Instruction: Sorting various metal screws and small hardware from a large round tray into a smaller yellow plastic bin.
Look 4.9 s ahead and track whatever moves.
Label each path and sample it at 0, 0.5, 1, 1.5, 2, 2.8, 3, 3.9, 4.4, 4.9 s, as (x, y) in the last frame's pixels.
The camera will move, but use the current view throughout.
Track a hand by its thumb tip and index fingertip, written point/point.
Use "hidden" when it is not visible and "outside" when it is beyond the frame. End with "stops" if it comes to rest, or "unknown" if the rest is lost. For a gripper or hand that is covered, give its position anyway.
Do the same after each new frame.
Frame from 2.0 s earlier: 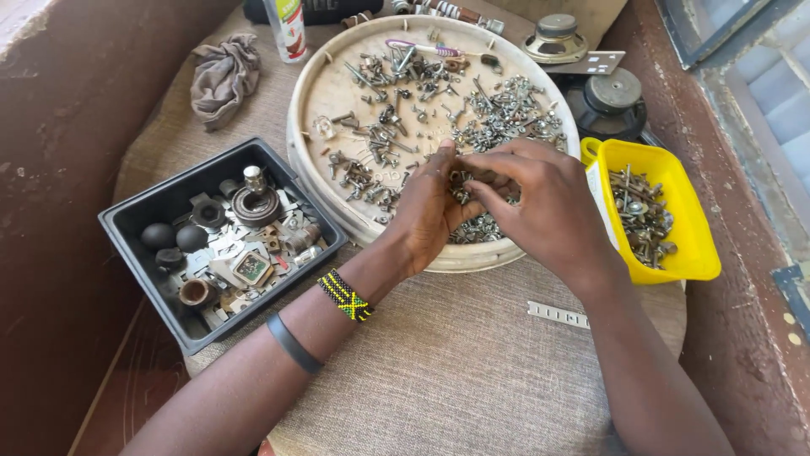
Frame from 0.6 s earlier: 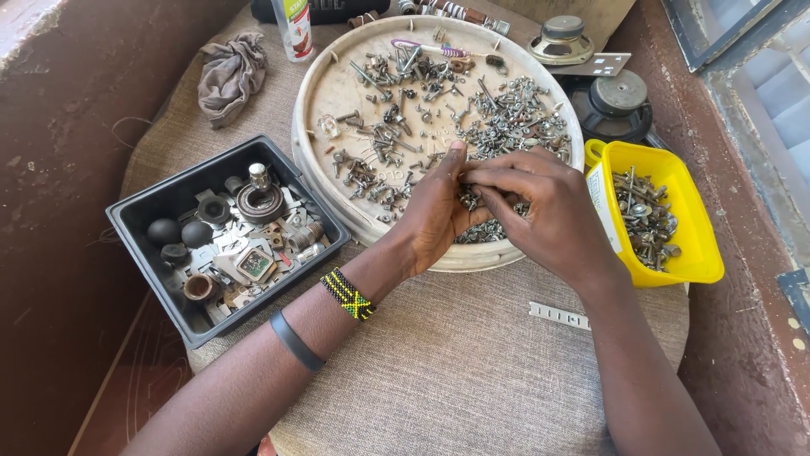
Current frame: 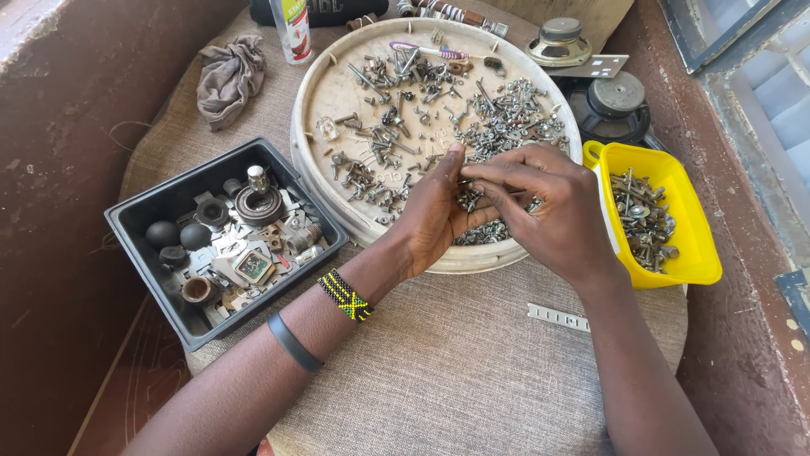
small silver screw: hidden hidden (467, 184) (497, 177) (692, 160) (688, 175) hidden hidden hidden hidden
left hand: (455, 141)/(494, 162) (454, 143)/(497, 167) (458, 145)/(498, 168) (465, 146)/(502, 172) (476, 148)/(520, 179) (477, 154)/(520, 178) (478, 164)/(514, 175) (448, 145)/(496, 166) (451, 144)/(497, 163) (460, 144)/(513, 168)
right hand: (482, 181)/(469, 172) (483, 190)/(470, 182) (473, 195)/(476, 188) (503, 178)/(501, 173) (701, 162)/(708, 157) (697, 171)/(693, 162) (696, 170)/(702, 150) (468, 203)/(461, 194) (482, 205)/(472, 185) (689, 181)/(696, 158)

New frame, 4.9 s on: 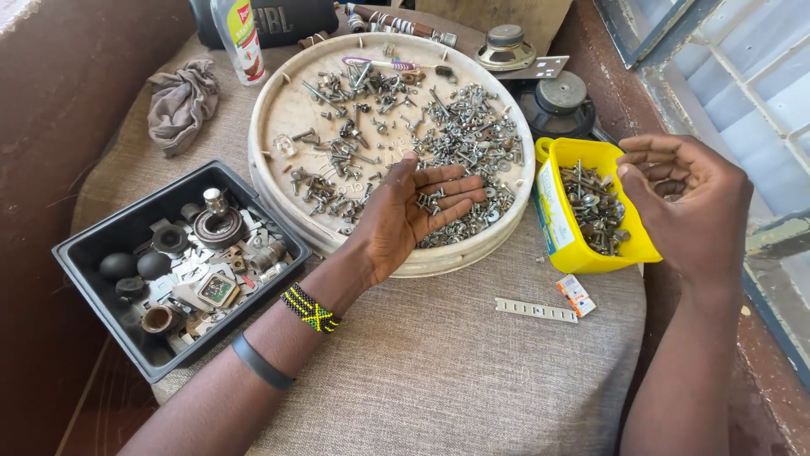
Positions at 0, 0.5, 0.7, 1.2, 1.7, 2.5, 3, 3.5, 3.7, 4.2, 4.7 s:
left hand: (410, 151)/(465, 170) (406, 155)/(459, 169) (410, 157)/(459, 173) (421, 170)/(462, 175) (418, 158)/(463, 169) (417, 158)/(454, 168) (418, 162)/(461, 170) (414, 159)/(454, 168) (409, 160)/(451, 167) (430, 173)/(454, 167) (424, 169)/(453, 168)
right hand: (624, 168)/(627, 146) (428, 228)/(421, 193) (428, 220)/(421, 190) (535, 184)/(539, 173) (523, 196)/(522, 177) (444, 209)/(427, 192) (616, 166)/(612, 148) (424, 212)/(417, 192) (419, 209)/(416, 194) (453, 192)/(459, 182) (606, 161)/(606, 158)

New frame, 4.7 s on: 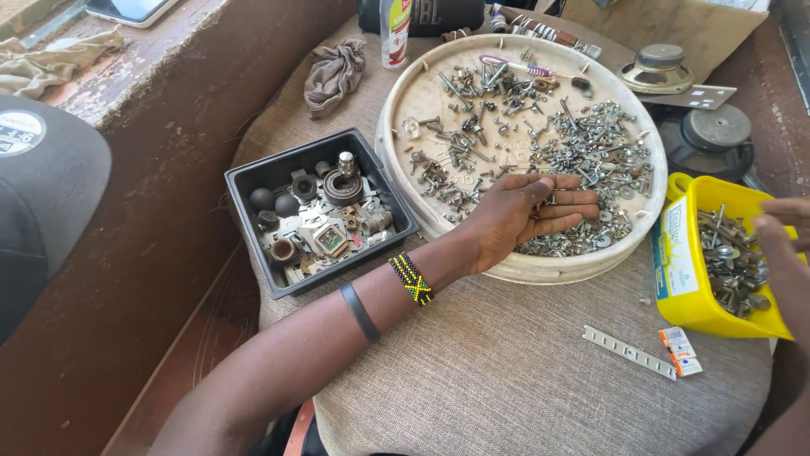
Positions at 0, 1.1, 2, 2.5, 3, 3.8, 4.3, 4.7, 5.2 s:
left hand: (550, 177)/(580, 183) (549, 165)/(563, 191) (554, 189)/(580, 181) (541, 176)/(566, 178) (549, 183)/(578, 184) (547, 171)/(579, 180) (543, 168)/(571, 175) (567, 176)/(590, 185) (563, 170)/(590, 179)
right hand: (764, 214)/(764, 211) (533, 227)/(537, 199) (792, 205)/(798, 178) (559, 210)/(558, 197) (567, 216)/(566, 197) (651, 202)/(651, 191) (550, 201)/(549, 183) (576, 208)/(583, 203) (800, 203)/(807, 193)

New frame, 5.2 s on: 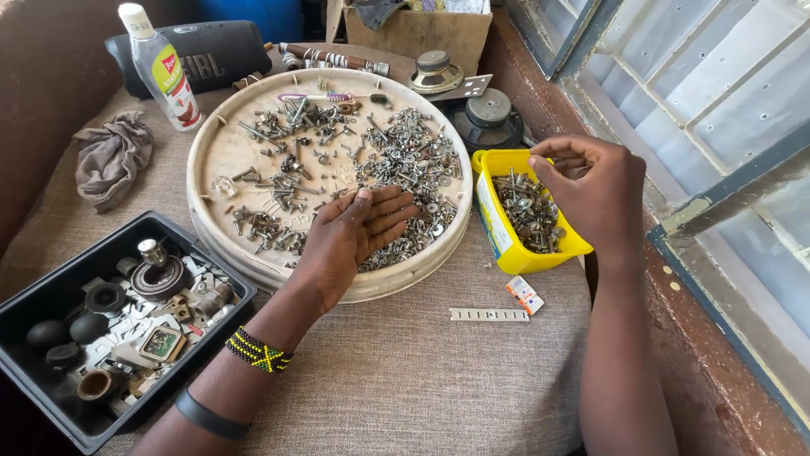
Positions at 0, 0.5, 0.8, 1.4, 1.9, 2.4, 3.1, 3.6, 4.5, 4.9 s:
small whitish plastic piece: (224, 187) (224, 187) (224, 187) (224, 187) (224, 187) (226, 185) (136, 180) (109, 308) stops
cluster of loose screws: (267, 231) (267, 231) (267, 231) (267, 231) (267, 231) (267, 231) (267, 231) (267, 231) (284, 232) (358, 225)
left hand: (365, 189)/(396, 185) (363, 184)/(401, 188) (356, 176)/(393, 186) (378, 198)/(407, 191) (399, 223)/(420, 231) (408, 231)/(422, 237) (410, 230)/(421, 226) (402, 220)/(427, 225) (415, 254)/(420, 249) (414, 264)/(422, 277)
right hand: (537, 158)/(539, 148) (442, 186)/(440, 176) (358, 209)/(358, 193) (565, 139)/(565, 134) (380, 191)/(369, 174) (225, 191)/(210, 180) (104, 213)/(83, 181) (325, 155)/(307, 147) (286, 244)/(252, 229) (348, 208)/(332, 217)

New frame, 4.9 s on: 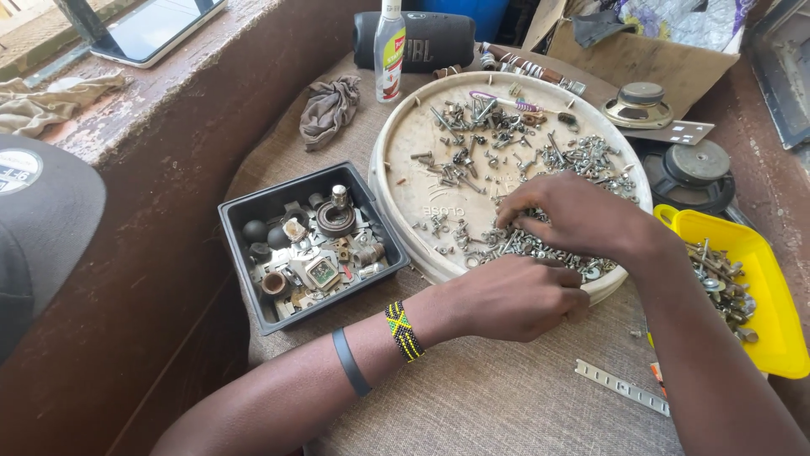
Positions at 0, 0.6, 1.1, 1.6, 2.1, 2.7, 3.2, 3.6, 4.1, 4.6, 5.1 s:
handful of mixed screws and bolts: hidden hidden hidden hidden hidden (572, 220) (544, 204) (528, 205) (517, 208) (516, 207) (512, 203)
left hand: (569, 302)/(569, 317) (556, 326)/(553, 331) (548, 262)/(540, 275) (456, 212)/(465, 201) (462, 219)/(473, 212) (479, 210)/(497, 196) (491, 164)/(519, 180) (491, 173)/(526, 184) (499, 178)/(529, 183) (509, 183)/(540, 180) (500, 180)/(529, 178)
right hand: (514, 220)/(493, 222) (440, 217)/(437, 181) (561, 229)/(571, 197) (510, 266)/(521, 207) (526, 256)/(513, 224) (554, 214)/(541, 198) (552, 191)/(527, 175) (567, 209)/(538, 164) (555, 209)/(541, 165) (554, 190)/(555, 152) (552, 201)/(550, 186)

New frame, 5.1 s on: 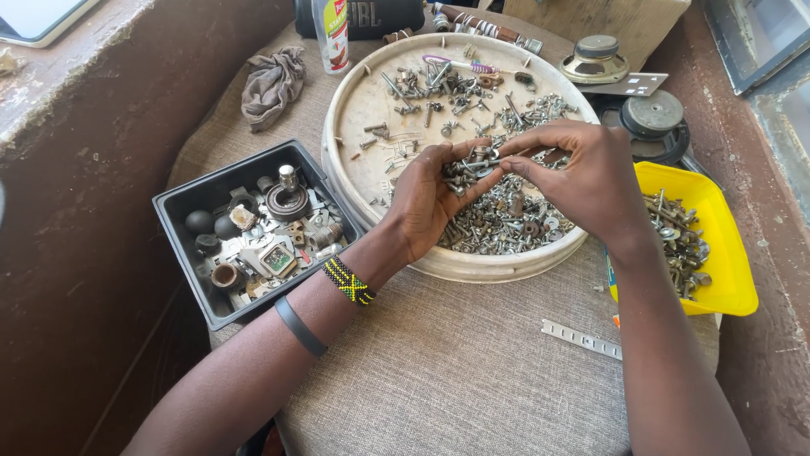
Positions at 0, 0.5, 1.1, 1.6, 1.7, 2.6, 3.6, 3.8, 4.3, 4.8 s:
handful of mixed screws and bolts: (467, 168) (467, 166) (466, 165) (467, 162) (468, 163) (475, 177) (453, 171) stops
long silver bolt: (487, 162) (486, 152) (671, 177) hidden hidden hidden hidden hidden hidden hidden
short metal screw: hidden hidden hidden hidden hidden (490, 163) (643, 146) (696, 165) hidden hidden
rusty metal nut: (516, 203) (516, 203) (516, 203) (516, 203) (516, 203) (516, 203) (516, 203) (516, 203) (516, 203) (536, 160)
left hand: (452, 145)/(484, 141) (457, 146)/(489, 138) (457, 152)/(480, 140) (460, 141)/(476, 141) (467, 140)/(480, 142) (493, 150)/(496, 163) (439, 142)/(465, 145) (436, 143)/(461, 144) (446, 132)/(467, 151) (447, 136)/(473, 148)
right hand: (503, 162)/(500, 146) (508, 148)/(505, 127) (694, 193)/(718, 167) (681, 187)/(682, 179) (603, 192)/(605, 176) (496, 171)/(499, 157) (661, 155)/(665, 144) (701, 175)/(716, 155) (547, 196)/(538, 181) (551, 171)/(547, 146)

